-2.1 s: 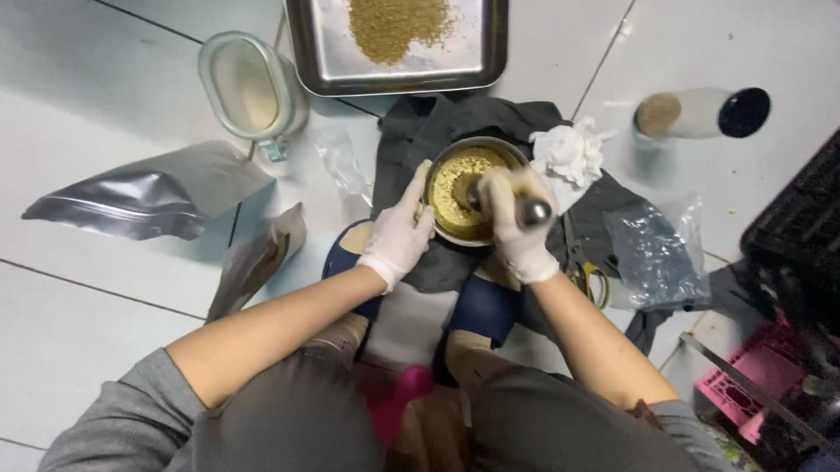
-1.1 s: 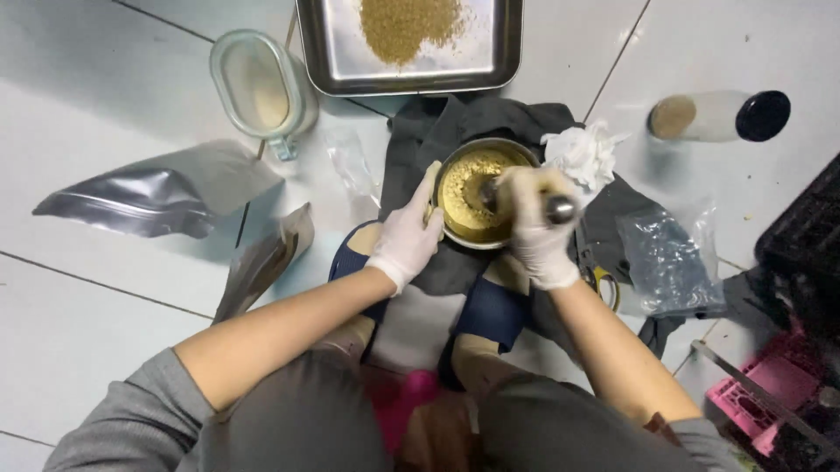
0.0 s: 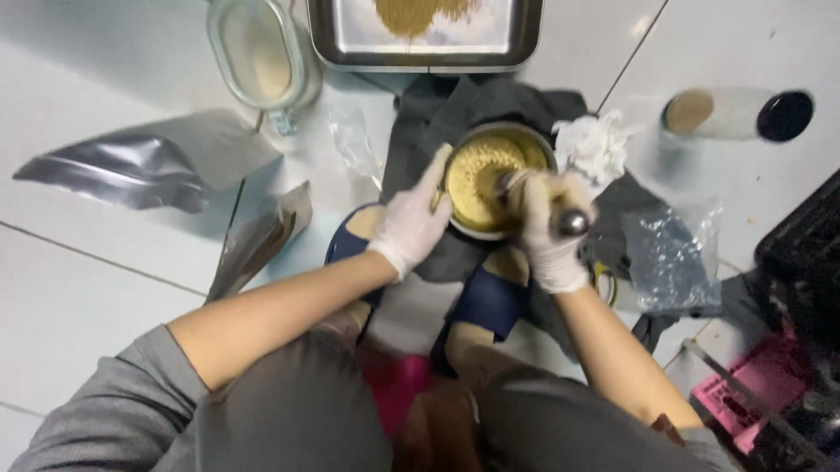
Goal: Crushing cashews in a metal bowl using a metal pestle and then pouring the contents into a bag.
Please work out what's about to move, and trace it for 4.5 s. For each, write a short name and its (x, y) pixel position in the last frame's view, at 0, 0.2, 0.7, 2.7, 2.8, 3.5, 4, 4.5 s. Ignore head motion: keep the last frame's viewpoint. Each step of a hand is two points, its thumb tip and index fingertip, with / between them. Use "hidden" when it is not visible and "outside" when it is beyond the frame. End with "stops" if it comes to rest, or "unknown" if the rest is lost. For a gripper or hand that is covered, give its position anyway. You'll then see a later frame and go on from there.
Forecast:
metal pestle: (535, 203) (550, 201) (521, 200) (537, 199) (520, 204) (519, 196) (543, 194) (522, 194)
right hand: (534, 174)/(530, 199) (546, 169)/(538, 205) (512, 160)/(514, 201) (569, 178)/(566, 197) (519, 181)/(519, 203) (506, 163)/(509, 197) (527, 159)/(529, 196) (507, 167)/(510, 197)

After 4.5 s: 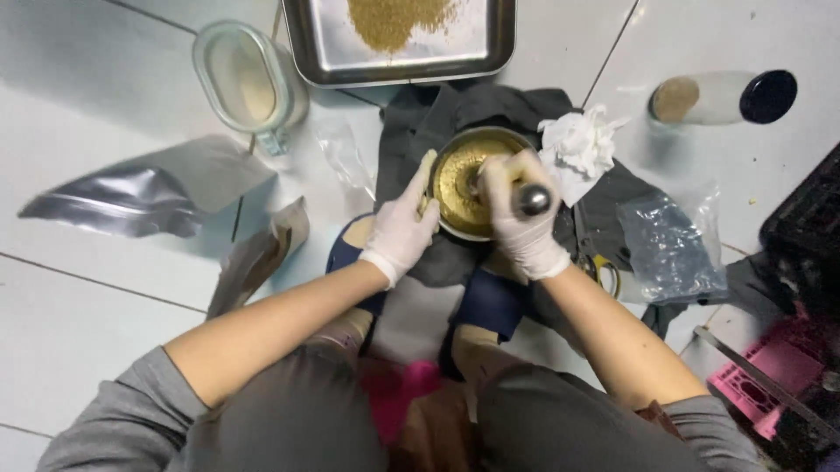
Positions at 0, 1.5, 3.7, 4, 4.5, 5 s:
metal pestle: (504, 190) (505, 194) (512, 192) (518, 190) (509, 199) (527, 187)
right hand: (486, 165)/(493, 195) (485, 166)/(491, 195) (495, 168)/(493, 189) (506, 155)/(506, 198) (497, 165)/(503, 205) (517, 153)/(519, 192)

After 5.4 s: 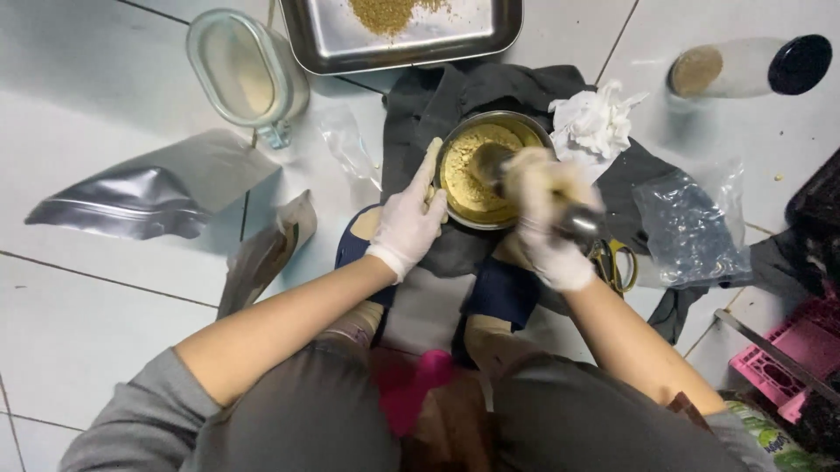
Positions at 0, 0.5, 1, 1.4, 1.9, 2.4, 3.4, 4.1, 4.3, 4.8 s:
metal pestle: (533, 191) (516, 190) (526, 207) (563, 194) (585, 219) (585, 226) (553, 197) (522, 201) (522, 204) (516, 197)
left hand: (439, 199)/(435, 142) (384, 171)/(378, 159) (374, 164)/(361, 163) (453, 177)/(452, 169) (481, 151)/(479, 147) (461, 162)/(462, 166) (458, 208)/(446, 164) (458, 207)/(446, 159) stops
right hand: (512, 159)/(517, 189) (493, 171)/(505, 196) (500, 204)/(510, 215) (555, 186)/(557, 180) (581, 210)/(582, 200) (579, 218)/(579, 210) (539, 178)/(543, 187) (522, 178)/(517, 194) (525, 190)/(519, 194) (513, 175)/(510, 191)

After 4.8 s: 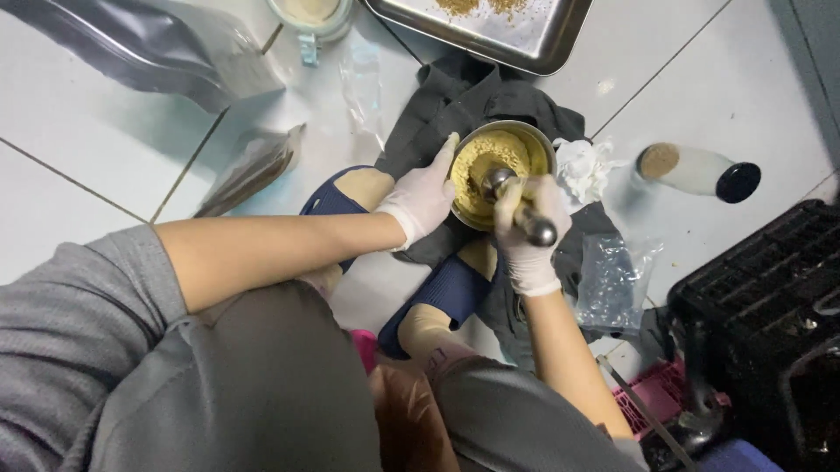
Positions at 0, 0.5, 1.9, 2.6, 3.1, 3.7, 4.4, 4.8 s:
metal pestle: (516, 202) (526, 199) (567, 214) (536, 200) (564, 213) (525, 200) stops
right hand: (521, 180)/(513, 194) (528, 178)/(526, 196) (551, 190)/(549, 193) (533, 177)/(532, 188) (548, 182)/(545, 186) (522, 169)/(520, 184) (526, 185)/(527, 180) (529, 180)/(526, 178)

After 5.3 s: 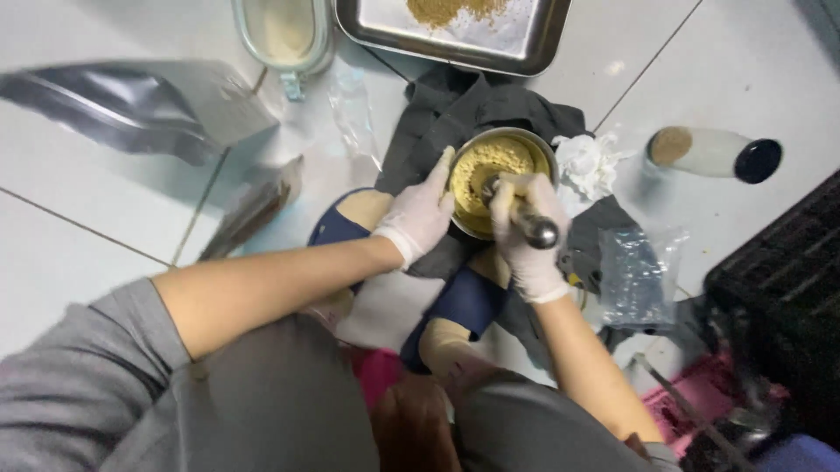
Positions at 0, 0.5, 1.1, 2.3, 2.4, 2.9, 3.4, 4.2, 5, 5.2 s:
metal pestle: (514, 208) (538, 216) (513, 202) (506, 203) (522, 195) (562, 213) (515, 192) (508, 203) (516, 203) (569, 206)
right hand: (505, 175)/(500, 186) (520, 177)/(518, 193) (506, 171)/(503, 183) (502, 172)/(496, 183) (513, 170)/(512, 179) (540, 174)/(529, 182) (513, 170)/(510, 168) (516, 168)/(514, 182) (507, 172)/(502, 177) (541, 169)/(532, 167)

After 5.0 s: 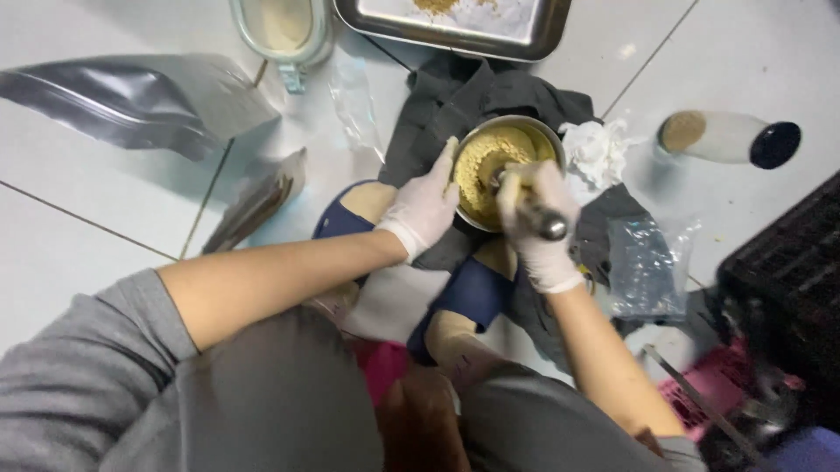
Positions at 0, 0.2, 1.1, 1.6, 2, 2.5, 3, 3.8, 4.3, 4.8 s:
metal pestle: (524, 201) (578, 201) (525, 199) (536, 187) (549, 187) (583, 205) (531, 202) (526, 198) (526, 191) (597, 206)
right hand: (513, 169)/(509, 174) (548, 165)/(539, 163) (520, 172)/(517, 173) (525, 163)/(524, 172) (532, 158)/(531, 172) (555, 168)/(552, 176) (530, 171)/(522, 175) (516, 174)/(515, 169) (518, 166)/(518, 176) (591, 173)/(588, 178)

